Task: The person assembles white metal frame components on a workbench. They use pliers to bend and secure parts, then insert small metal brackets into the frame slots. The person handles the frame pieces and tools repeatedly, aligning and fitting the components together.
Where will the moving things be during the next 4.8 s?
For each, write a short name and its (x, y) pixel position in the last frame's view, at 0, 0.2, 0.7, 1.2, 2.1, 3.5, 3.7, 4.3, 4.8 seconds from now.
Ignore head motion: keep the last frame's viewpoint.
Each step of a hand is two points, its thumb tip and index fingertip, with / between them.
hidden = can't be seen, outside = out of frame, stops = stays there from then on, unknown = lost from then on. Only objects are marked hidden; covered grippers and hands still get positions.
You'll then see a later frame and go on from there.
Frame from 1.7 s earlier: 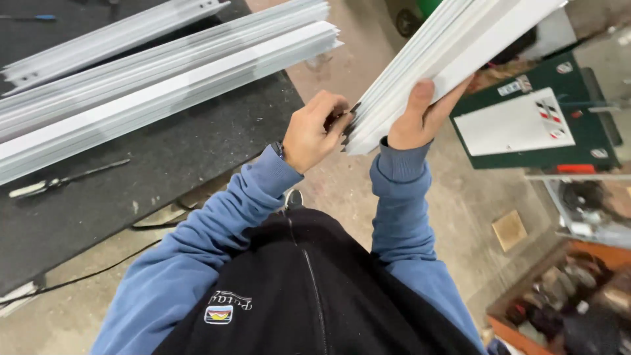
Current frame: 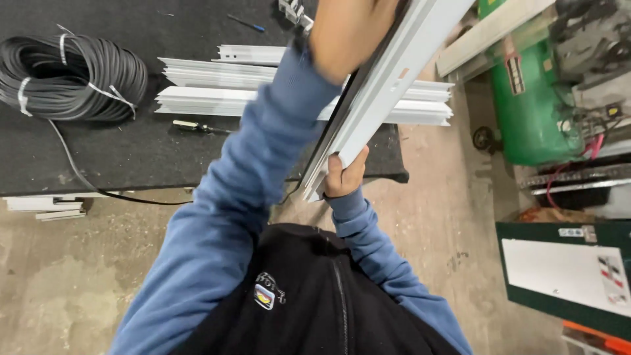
short white metal frame profile: (385, 79) (385, 63) (339, 51) (318, 60) (292, 130) (279, 126) (276, 119) (286, 108) (343, 95)
black rubber gasket strip: hidden (352, 75) (290, 49) (268, 54) (260, 131) hidden (242, 122) (260, 128) (313, 115)
right hand: (336, 155)/(354, 135) (336, 142)/(355, 125) (315, 150)/(329, 131) (306, 154)/(319, 136) (323, 193)/(328, 173) (317, 190)/(320, 170) (316, 185)/(322, 166) (311, 170)/(316, 156) (352, 99)/(365, 87)

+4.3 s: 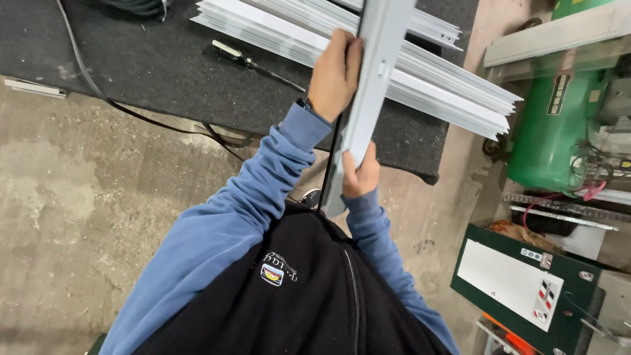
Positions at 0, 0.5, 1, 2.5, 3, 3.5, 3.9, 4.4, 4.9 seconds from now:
short white metal frame profile: (373, 84) (441, 94) (538, 168) (433, 136) (433, 136) (433, 136) (433, 136) (406, 158) (412, 161)
dark metal end-cutting pliers: hidden hidden hidden outside (180, 19) (294, 110) (346, 152) (343, 158) (343, 160)
black rubber gasket strip: (345, 104) (401, 105) (402, 173) (326, 107) (326, 107) (326, 107) (326, 107) (305, 123) (300, 125)
left hand: (360, 47)/(354, 48) (381, 117)/(375, 112) (374, 171)/(372, 164) outside unknown
right hand: (351, 151)/(360, 137) (432, 93)/(446, 83) (466, 172)/(472, 166) (397, 172)/(389, 170) (414, 198)/(410, 194) (401, 169)/(420, 148) (385, 148)/(406, 119) (379, 170)/(391, 150) (383, 172)/(394, 152)

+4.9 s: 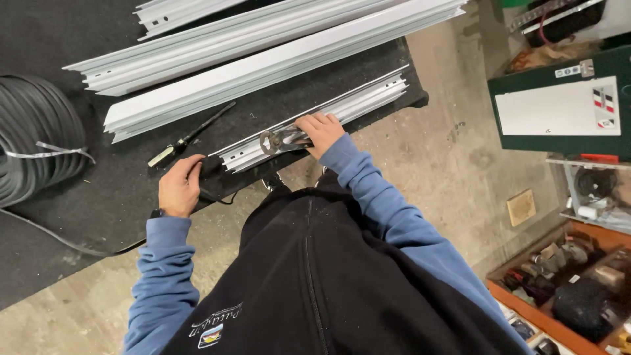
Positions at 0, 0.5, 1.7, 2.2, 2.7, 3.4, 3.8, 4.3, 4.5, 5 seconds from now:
short white metal frame profile: (314, 123) (316, 120) (311, 120) (309, 121) (311, 128) (308, 125) (305, 130) (304, 132) (306, 129) (301, 138)
dark metal end-cutting pliers: (291, 140) (349, 87) (327, 103) (323, 105) (333, 128) (324, 128) (319, 129) (298, 134) (296, 131) (304, 134)
black rubber gasket strip: (203, 161) (234, 147) (248, 135) (257, 131) (271, 133) (301, 121) (334, 113) (385, 110) (390, 108) (353, 127)
left hand: (200, 162)/(199, 155) (237, 150)/(236, 143) (250, 142)/(249, 138) (257, 135)/(255, 132) (267, 138)/(266, 135) (291, 125)/(292, 122) (313, 112)/(313, 106) (342, 103)/(340, 99) (342, 105)/(340, 99) (315, 117)/(313, 110)
right hand: (305, 145)/(297, 123) (356, 100)/(361, 84) (348, 102)/(342, 91) (344, 101)/(338, 89) (350, 130)/(349, 112) (346, 128)/(343, 112) (342, 128)/(340, 113) (329, 138)/(333, 123) stops

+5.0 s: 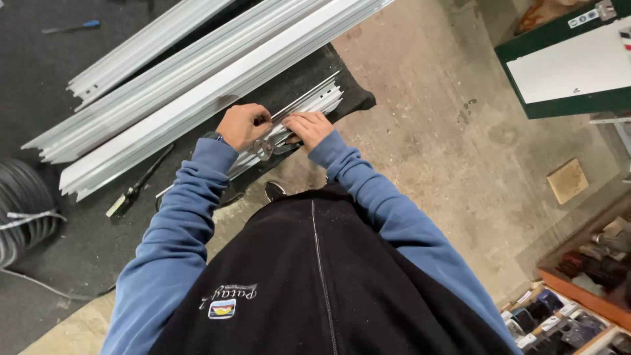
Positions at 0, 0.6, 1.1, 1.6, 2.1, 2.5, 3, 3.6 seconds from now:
short white metal frame profile: (256, 146) (250, 151) (226, 170) (210, 185) (253, 152) (253, 135) (247, 136) (243, 142)
dark metal end-cutting pliers: (278, 145) (310, 134) (376, 127) (357, 106) (334, 92) (322, 90) (317, 87) (319, 83)
black rubber gasket strip: (266, 120) (147, 240) (147, 240) (210, 202) (256, 175) (285, 157) (288, 150) (291, 151)
left hand: (270, 124)/(268, 118) (287, 131)/(273, 110) (275, 150)/(294, 127) (274, 163)/(283, 142) (283, 146)/(269, 150) (304, 120)/(278, 129) (300, 118)/(280, 124) (298, 119)/(285, 125)
right hand: (290, 139)/(285, 123) (316, 135)/(315, 114) (381, 132)/(375, 128) (373, 95)/(346, 108) (345, 81)/(324, 100) (332, 78)/(310, 96) (329, 76)/(307, 93) (325, 84)/(320, 77)

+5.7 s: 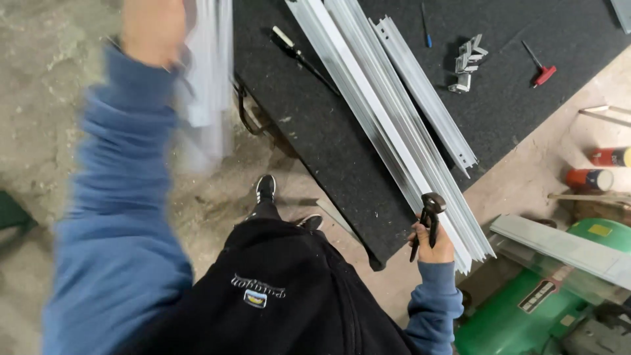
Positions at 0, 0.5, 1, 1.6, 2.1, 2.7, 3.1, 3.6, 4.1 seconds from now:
short white metal frame profile: (205, 64) (314, 96) (353, 138) (358, 159) (369, 157) (374, 157) (380, 156) (409, 109) (480, 84)
dark metal end-cutting pliers: (427, 222) (417, 272) (410, 275) (418, 270) (426, 268) (418, 266) (437, 281) (415, 271) (397, 274)
black rubber gasket strip: (245, 113) (245, 113) (245, 113) (401, 234) (406, 239) (415, 244) (388, 153) stops
left hand: outside (357, 181)/(362, 167) (363, 186)/(363, 176) (382, 227)/(389, 230) (386, 227)/(394, 232) (389, 229)/(399, 234) (387, 217)/(415, 216) (378, 119)/(410, 121) (463, 89)/(484, 87)
right hand: (421, 224)/(419, 216) (405, 269)/(405, 259) (370, 263)/(379, 256) (372, 254)/(382, 245) (377, 252)/(386, 245) (376, 249)/(376, 255) (394, 265)/(394, 270) (384, 261)/(387, 246) (363, 264)/(369, 252)

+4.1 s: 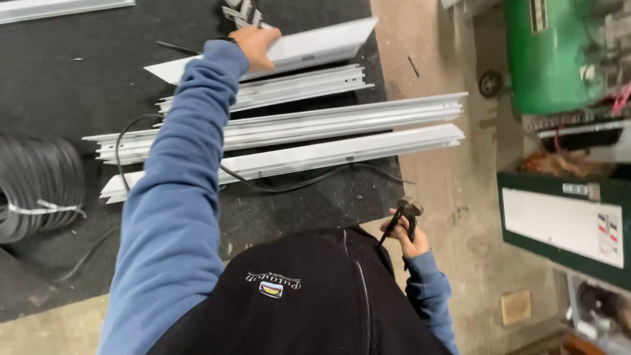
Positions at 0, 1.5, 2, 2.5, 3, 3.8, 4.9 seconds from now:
short white metal frame profile: (266, 51) (275, 18) stops
short white metal frame profile: (268, 91) hidden (281, 69) (340, 118) (324, 163) (343, 153) (342, 163)
dark metal end-cutting pliers: (402, 221) (315, 87) stops
black rubber gasket strip: (276, 189) (276, 189) (276, 189) (262, 165) (161, 334) (350, 176) (237, 185)
right hand: (398, 226)/(392, 211) (312, 103)/(303, 82) (315, 141)/(313, 115) (413, 150)/(416, 154) (376, 145)/(377, 142) (375, 138)/(365, 142) (331, 163)/(327, 155)

